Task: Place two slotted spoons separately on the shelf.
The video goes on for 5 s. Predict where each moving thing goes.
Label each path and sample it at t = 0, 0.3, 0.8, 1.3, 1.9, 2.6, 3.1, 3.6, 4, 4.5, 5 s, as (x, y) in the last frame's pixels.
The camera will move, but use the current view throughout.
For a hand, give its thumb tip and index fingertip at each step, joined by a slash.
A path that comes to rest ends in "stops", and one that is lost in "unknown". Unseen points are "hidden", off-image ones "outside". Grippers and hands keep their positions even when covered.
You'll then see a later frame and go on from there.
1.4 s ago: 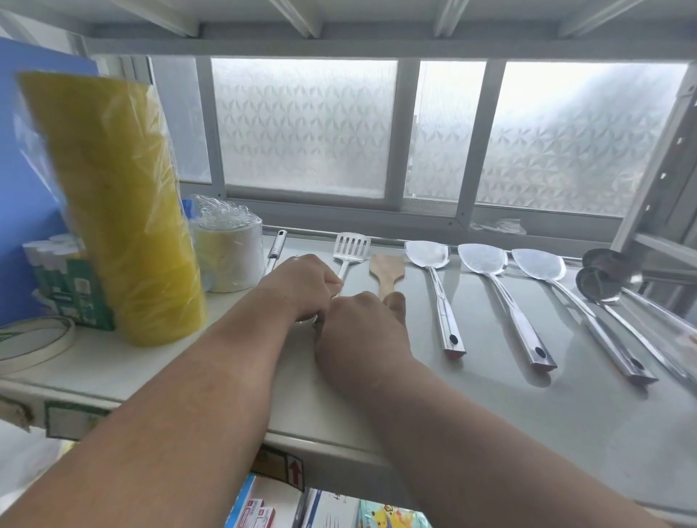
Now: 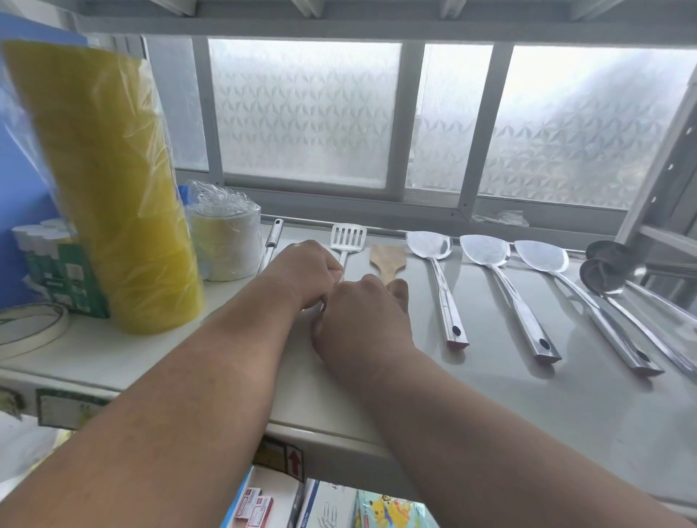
steel slotted spatula with rounded head: (267, 257) (260, 265) (246, 282) (213, 223) (501, 216) (313, 267) (236, 346) (254, 296) (279, 273) (287, 264) (289, 262)
left hand: (328, 278)/(333, 273) (304, 263)/(311, 274) (274, 341)/(250, 338) (206, 219)/(229, 248) (331, 107)/(364, 127) (363, 304)/(356, 304) (261, 353)/(251, 345) (251, 309)/(260, 316) (276, 287)/(273, 294) (281, 272)/(276, 280) (286, 271)/(293, 273)
right hand: (332, 306)/(328, 315) (328, 306)/(336, 314) (332, 373)/(322, 346) (371, 385)/(356, 295) (656, 296)/(645, 276) (389, 369)/(362, 399) (191, 424)/(191, 394) (223, 388)/(239, 396) (203, 355)/(223, 333) (231, 328)/(247, 310) (234, 328)/(251, 300)

